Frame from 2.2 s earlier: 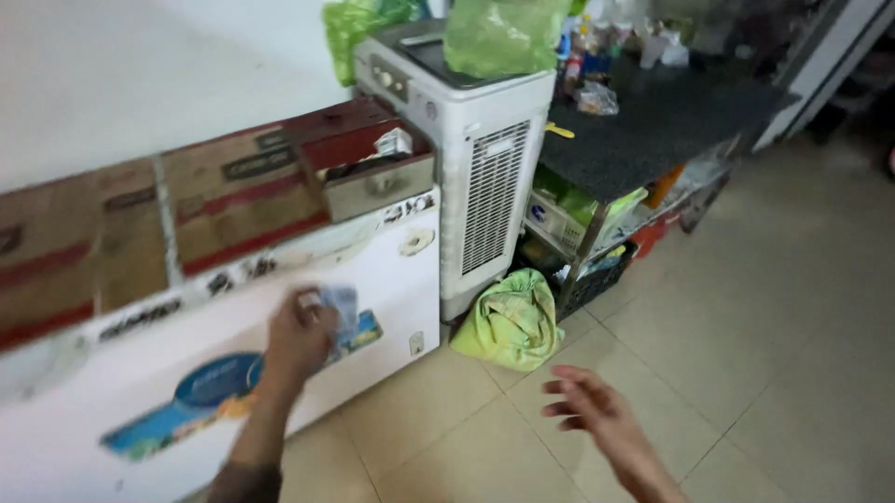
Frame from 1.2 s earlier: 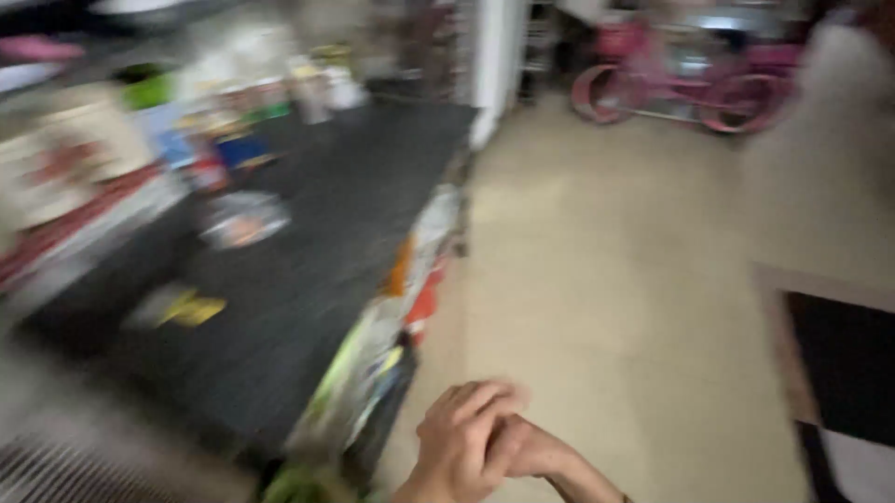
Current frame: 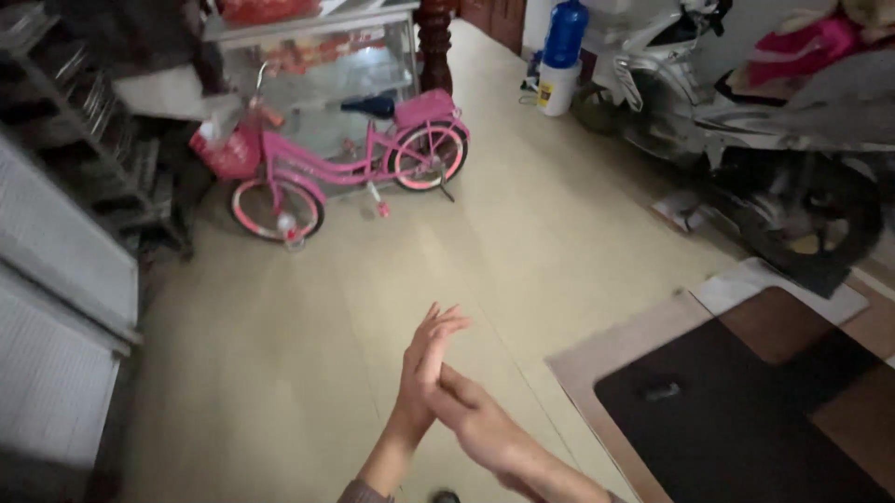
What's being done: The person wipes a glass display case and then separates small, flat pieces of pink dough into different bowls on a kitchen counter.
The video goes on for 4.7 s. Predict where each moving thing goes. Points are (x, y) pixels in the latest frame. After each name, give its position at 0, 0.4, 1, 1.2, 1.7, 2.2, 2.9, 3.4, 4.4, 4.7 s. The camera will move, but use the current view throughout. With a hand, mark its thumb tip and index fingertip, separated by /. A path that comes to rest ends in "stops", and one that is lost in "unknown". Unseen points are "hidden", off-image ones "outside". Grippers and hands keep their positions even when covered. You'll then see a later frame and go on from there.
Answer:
left hand: (441, 333)/(472, 327) (518, 126)/(504, 147) (530, 26)/(535, 25) (516, 13)/(522, 21) outside outside outside outside outside outside
right hand: (430, 387)/(416, 375) (533, 143)/(546, 165) (525, 41)/(507, 48) (523, 10)/(513, 18) outside outside outside outside outside outside

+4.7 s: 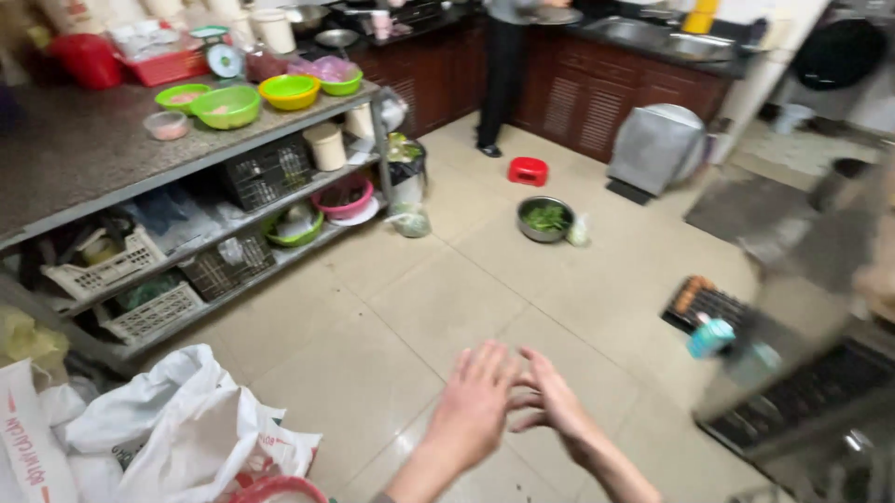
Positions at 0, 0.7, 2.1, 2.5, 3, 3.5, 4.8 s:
left hand: (497, 405)/(509, 357) (457, 145)/(465, 134) (373, 32)/(367, 31) (363, 27)/(358, 27) (371, 27)/(365, 23) (355, 48)/(342, 49) (206, 114)/(196, 120)
right hand: (533, 359)/(524, 350) (497, 132)/(486, 150) (439, 44)/(434, 55) (431, 41)/(427, 50) (402, 39)/(399, 45) (324, 72)/(315, 92) (244, 109)/(245, 111)

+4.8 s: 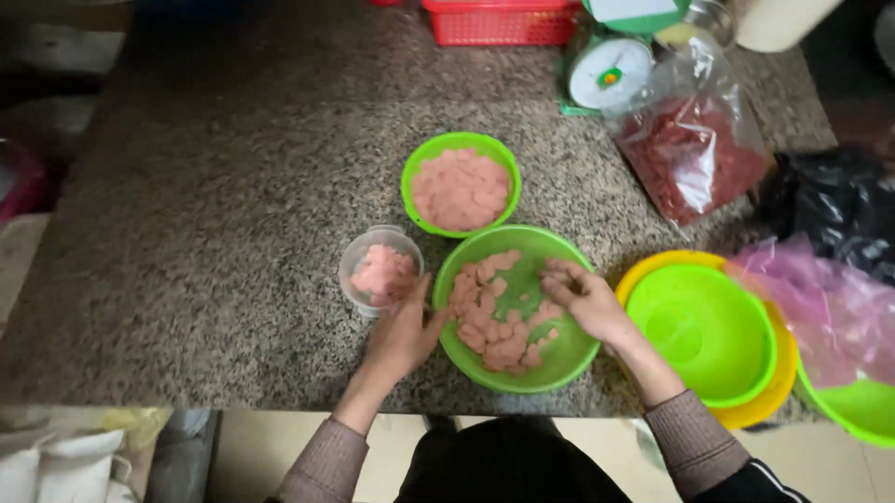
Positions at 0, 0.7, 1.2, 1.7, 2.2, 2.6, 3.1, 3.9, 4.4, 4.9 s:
handful of flat pink dough pieces: hidden (479, 298) (536, 317) (520, 313) (512, 320) (525, 308) (516, 301) (519, 315) (529, 317) (518, 309)
left hand: (450, 310)/(433, 276) (452, 306)/(445, 270) (461, 287)/(467, 265) (504, 297)/(523, 279) (508, 307)/(514, 302) (478, 289)/(476, 286) (489, 249)/(500, 240) (505, 296)/(515, 296) (479, 244)/(478, 242) (494, 277)/(499, 267)
right hand: (542, 285)/(545, 262) (463, 312)/(473, 289) (523, 306)/(527, 300) (533, 316)/(525, 291) (524, 305)/(517, 296) (534, 298)/(525, 295) (534, 294)/(521, 284) (532, 299)/(517, 292) (533, 301)/(530, 297) (521, 293)/(519, 288)

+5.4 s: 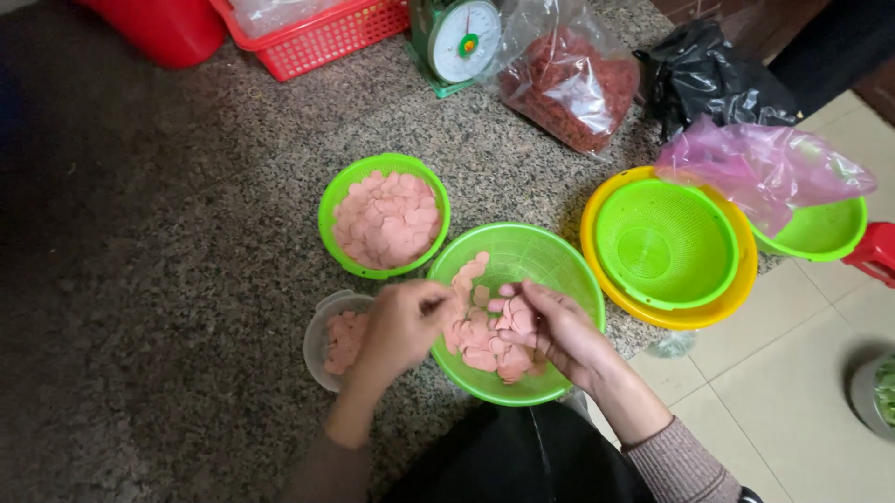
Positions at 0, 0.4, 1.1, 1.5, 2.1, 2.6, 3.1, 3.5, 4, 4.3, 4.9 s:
handful of flat pink dough pieces: (515, 314) (511, 301) (517, 313) (501, 313) (495, 317) (494, 314) (488, 319) (494, 310) (500, 305) (490, 316) (497, 314)
left hand: (457, 295)/(458, 291) (434, 276)/(441, 262) (398, 314)/(404, 302) (346, 319)/(350, 295) (479, 319)/(480, 304) (384, 250)/(389, 235) (470, 315)/(482, 296) (471, 327)/(477, 318) (410, 278)/(400, 252) (476, 320)/(473, 305) (424, 287)/(423, 274)
right hand: (522, 284)/(498, 293) (521, 285)/(504, 270) (519, 289)/(496, 294) (505, 299)/(480, 291) (498, 306)/(482, 299) (498, 303)/(482, 301) (487, 307)/(477, 304) (493, 302)/(482, 297) (497, 297)/(491, 294) (491, 300)/(482, 303) (500, 296)/(488, 301)

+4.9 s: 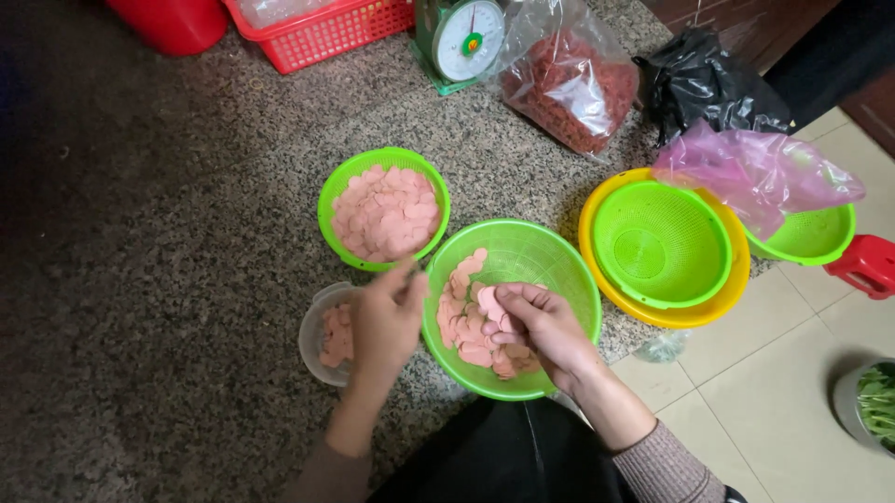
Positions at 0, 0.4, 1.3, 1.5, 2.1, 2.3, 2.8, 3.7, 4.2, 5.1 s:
left hand: (423, 278)/(422, 265) (485, 309)/(488, 290) (456, 294)/(455, 289) (400, 241)/(399, 235) (472, 309)/(471, 297) (468, 314)/(467, 306) (423, 262)/(425, 259) (475, 318)/(477, 312) (391, 252)/(390, 231) (496, 325)/(494, 323)
right hand: (497, 290)/(486, 295) (499, 287)/(484, 300) (500, 292)/(491, 296) (496, 290)/(488, 295) (490, 297)/(478, 302) (489, 296)/(472, 299) (501, 301)/(489, 277) (490, 322)/(473, 280) (499, 311)/(479, 279) (506, 294)/(485, 271)

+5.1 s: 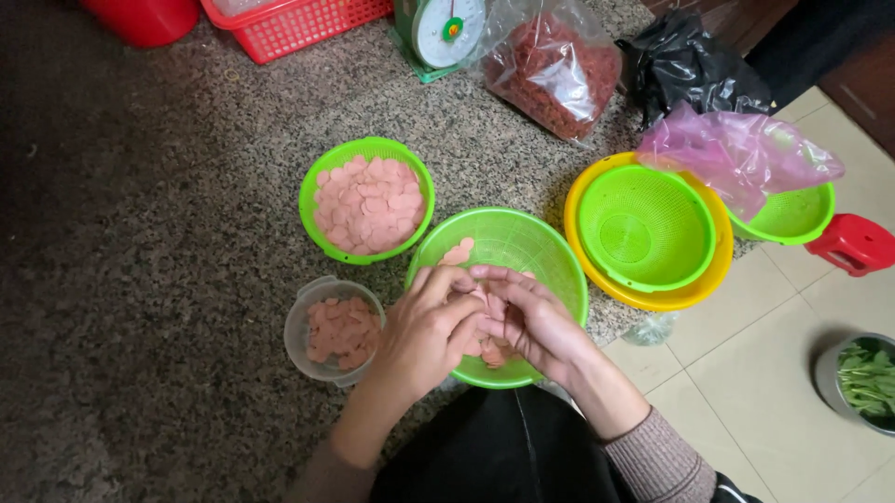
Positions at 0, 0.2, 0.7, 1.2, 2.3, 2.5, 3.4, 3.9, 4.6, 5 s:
left hand: (481, 318)/(479, 316) (481, 314)/(478, 314) (474, 316)/(467, 318) (465, 304)/(469, 293) (444, 284)/(448, 264) (471, 300)/(477, 276) (467, 301)/(468, 284) (392, 241)/(386, 216) (493, 312)/(492, 303) (425, 263)/(427, 258)
right hand: (491, 286)/(470, 264) (494, 287)/(471, 267) (488, 291)/(462, 272) (481, 293)/(467, 280) (480, 295)/(470, 277) (479, 298)/(471, 285) (487, 294)/(467, 279) (497, 299)/(475, 274) (498, 288)/(480, 260) (494, 284)/(483, 288)

